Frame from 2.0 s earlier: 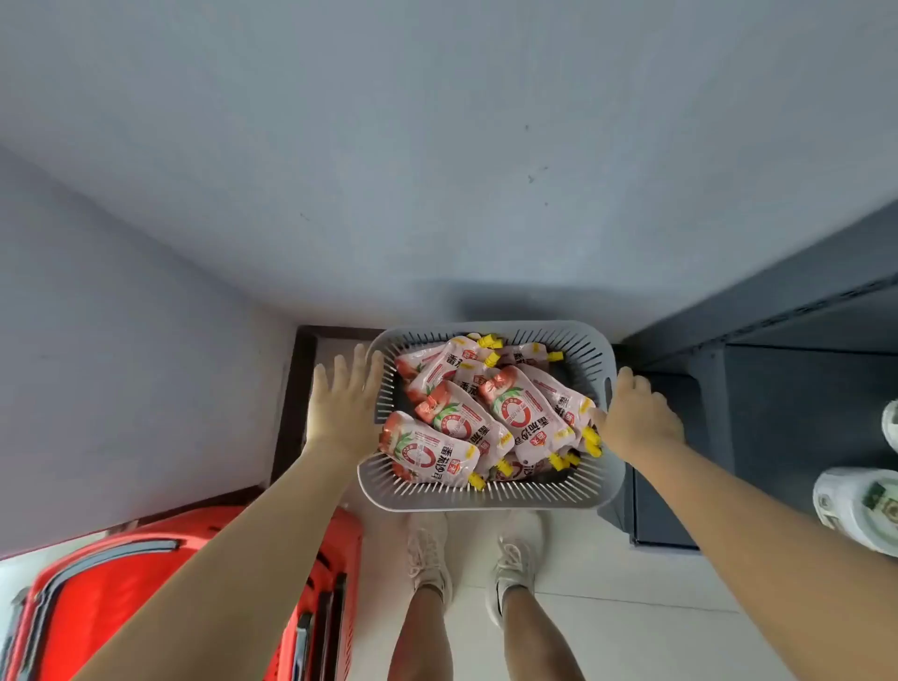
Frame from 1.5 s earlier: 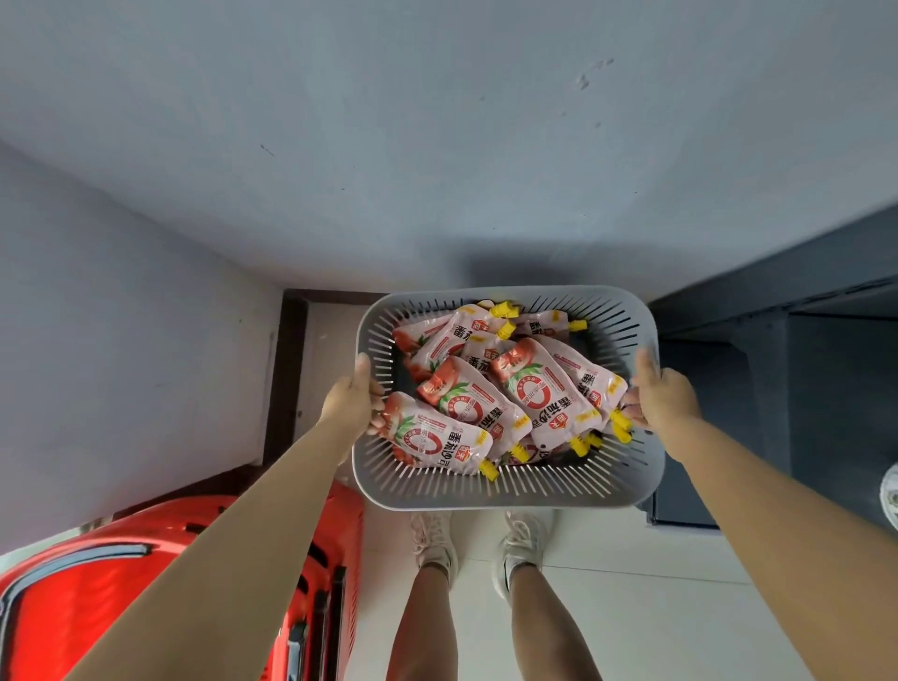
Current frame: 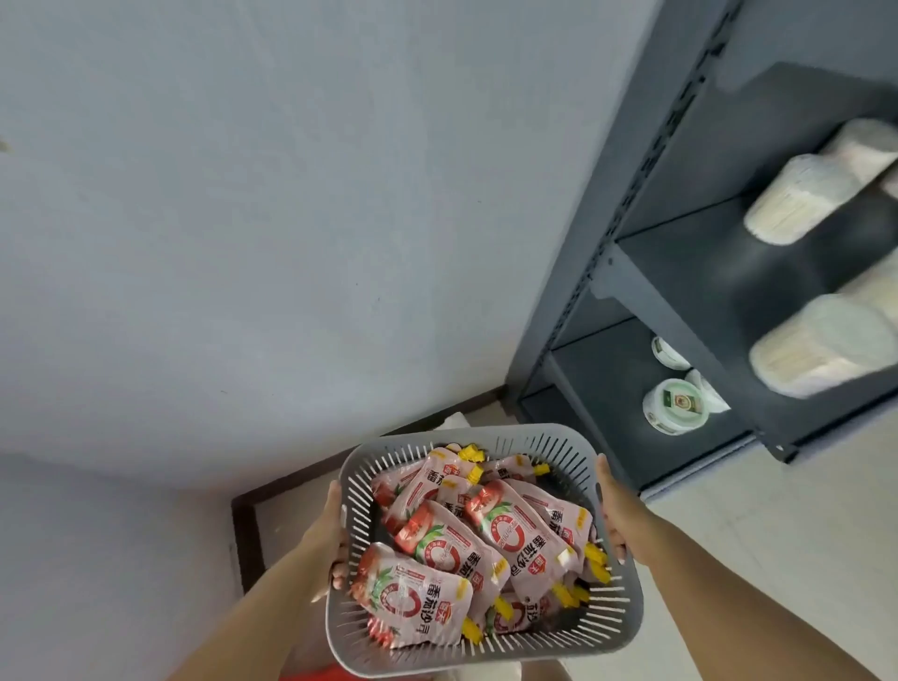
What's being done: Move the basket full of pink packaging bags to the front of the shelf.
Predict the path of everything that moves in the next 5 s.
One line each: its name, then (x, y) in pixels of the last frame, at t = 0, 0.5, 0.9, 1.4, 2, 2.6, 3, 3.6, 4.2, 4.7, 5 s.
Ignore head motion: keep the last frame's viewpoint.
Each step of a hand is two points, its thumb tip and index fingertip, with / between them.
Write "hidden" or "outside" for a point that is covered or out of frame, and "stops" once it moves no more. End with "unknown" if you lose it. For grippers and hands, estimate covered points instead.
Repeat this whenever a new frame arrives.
gray plastic basket: (484, 550) outside outside outside outside outside outside outside outside outside outside
left hand: (340, 481)/(358, 543) (518, 525)/(507, 601) (849, 610)/outside outside outside outside outside outside outside outside outside
right hand: (597, 452)/(593, 513) outside outside outside outside outside outside outside outside outside outside

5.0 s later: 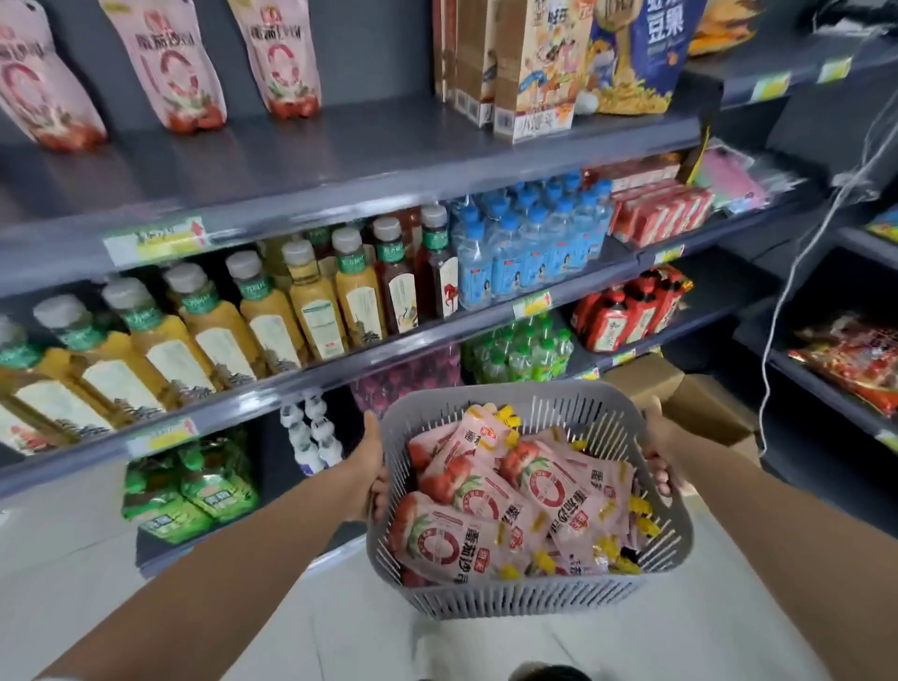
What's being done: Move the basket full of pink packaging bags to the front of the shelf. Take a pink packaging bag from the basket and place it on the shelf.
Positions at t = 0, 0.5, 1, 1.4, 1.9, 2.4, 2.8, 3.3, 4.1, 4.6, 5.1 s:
gray plastic basket: (528, 498) (526, 418) (526, 412) (531, 409) (526, 405) (521, 413) stops
pink ketchup pouch with yellow cap: (556, 496) (556, 496) (556, 496) (556, 496) (556, 496) (556, 496) (556, 496) (524, 429) (521, 409) (522, 424) (527, 426)
left hand: (370, 401)/(373, 461) (401, 370)/(425, 415) (389, 381)/(410, 428) (400, 380)/(436, 425) (404, 354)/(449, 418) (407, 359)/(434, 408) (452, 398)/(408, 381) (474, 425)/(453, 396) (482, 401)/(462, 386) (478, 403)/(461, 390) (492, 402)/(483, 379)
right hand: (647, 392)/(648, 449) (609, 340)/(598, 385) (589, 337)/(599, 352) (587, 347)/(591, 359) (594, 349)/(595, 359) (592, 344)/(591, 367) (569, 341)/(589, 334) (520, 413)/(537, 380) (534, 374)/(547, 367) (557, 398)/(503, 396) (557, 392)/(506, 383)

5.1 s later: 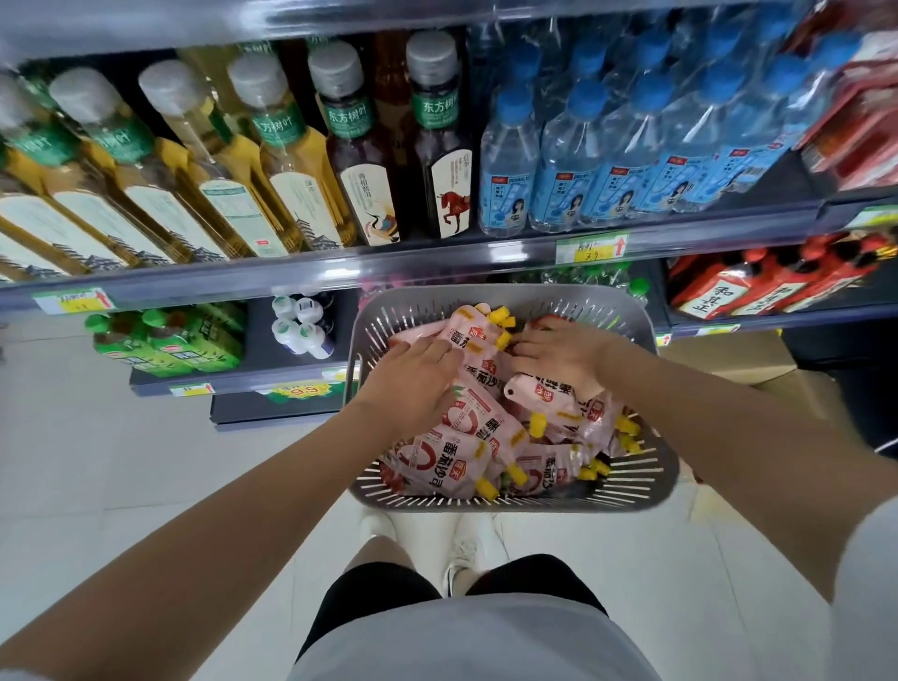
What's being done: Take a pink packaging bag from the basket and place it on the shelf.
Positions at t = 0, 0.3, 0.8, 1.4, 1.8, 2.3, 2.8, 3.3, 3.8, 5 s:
pink ketchup pouch with yellow cap: (544, 382) (553, 337) (569, 391) (546, 397) (558, 390) (551, 350) (156, 182) outside outside outside
pink ketchup pouch with yellow cap: (466, 340) (467, 342) (464, 356) (468, 345) (475, 343) (388, 318) outside hidden outside outside
left hand: (459, 390)/(465, 349) (474, 424)/(498, 383) (454, 351)/(444, 329) (463, 389)/(463, 314) (477, 402)/(467, 297) (421, 387)/(371, 247) outside unknown
right hand: (570, 391)/(506, 354) (541, 383)/(568, 316) (536, 375)/(610, 363) (507, 424)/(584, 358) (521, 409)/(599, 356) (488, 378)/(599, 330) (80, 298)/(118, 99) unknown

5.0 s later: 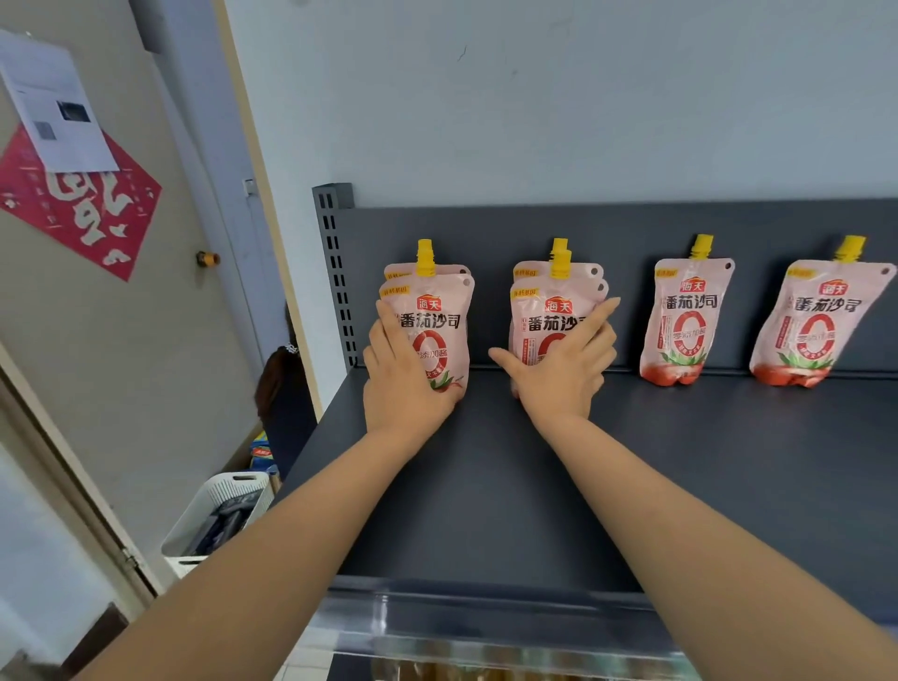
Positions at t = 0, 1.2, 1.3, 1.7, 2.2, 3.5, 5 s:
left hand: (466, 378)/(379, 299) outside/(788, 564) outside outside outside outside outside
right hand: (489, 345)/(614, 302) outside outside outside outside outside outside

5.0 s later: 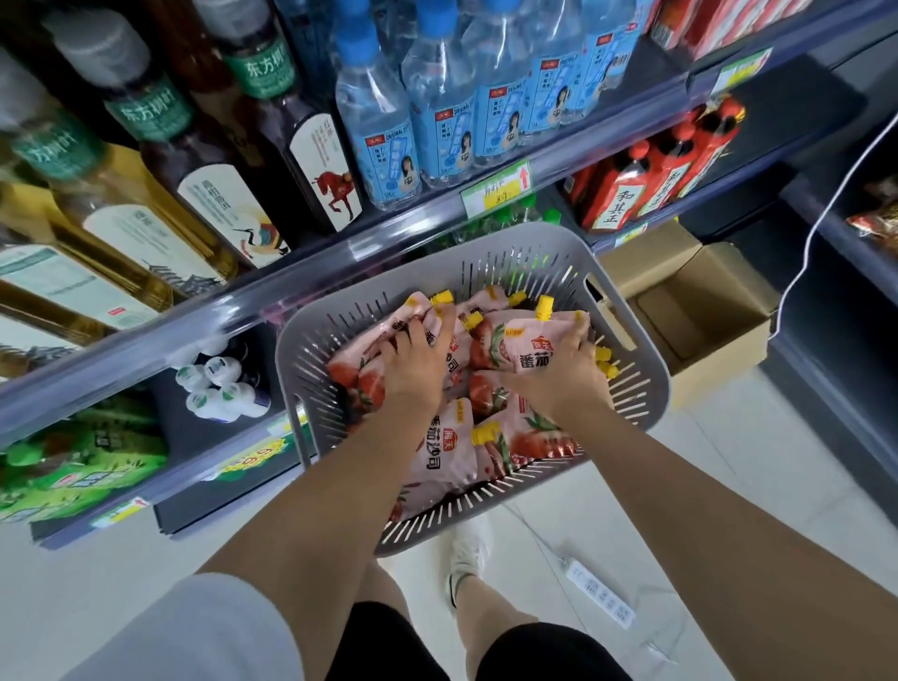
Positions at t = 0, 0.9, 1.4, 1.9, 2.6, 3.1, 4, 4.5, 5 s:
pink ketchup pouch with yellow cap: (438, 351) (291, 314) outside hidden outside outside outside stops
pink ketchup pouch with yellow cap: (540, 358) (422, 309) outside hidden outside outside outside stops
left hand: (425, 381)/(442, 300) (338, 357)/(220, 212) unknown
right hand: (489, 372)/(585, 311) (349, 311)/(463, 200) unknown

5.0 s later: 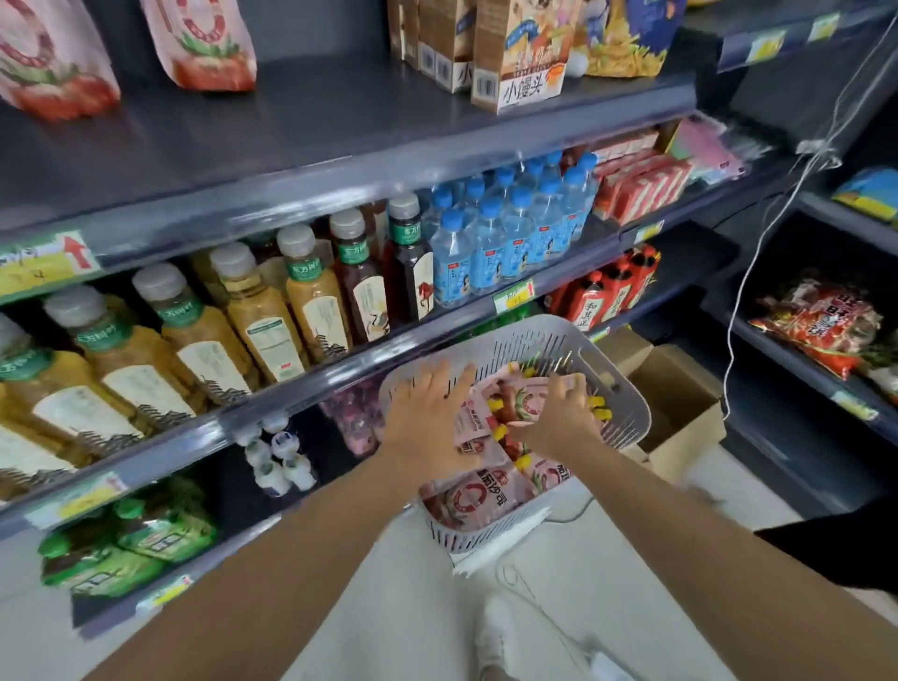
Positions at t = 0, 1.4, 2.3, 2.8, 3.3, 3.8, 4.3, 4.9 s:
pink ketchup pouch with yellow cap: (467, 418) (435, 434) (453, 439) (455, 435) (391, 386) outside outside outside
pink ketchup pouch with yellow cap: (540, 400) (515, 418) (527, 408) (533, 398) (513, 345) (134, 305) outside outside
left hand: (492, 453)/(471, 357) (442, 420)/(442, 429) (483, 460)/(431, 416) (492, 426)/(457, 421) (418, 384)/(394, 374) outside outside outside
right hand: (507, 428)/(555, 369) (535, 385)/(544, 395) (504, 424)/(541, 371) (518, 410)/(547, 365) (480, 376)/(524, 311) outside/(41, 197) outside outside

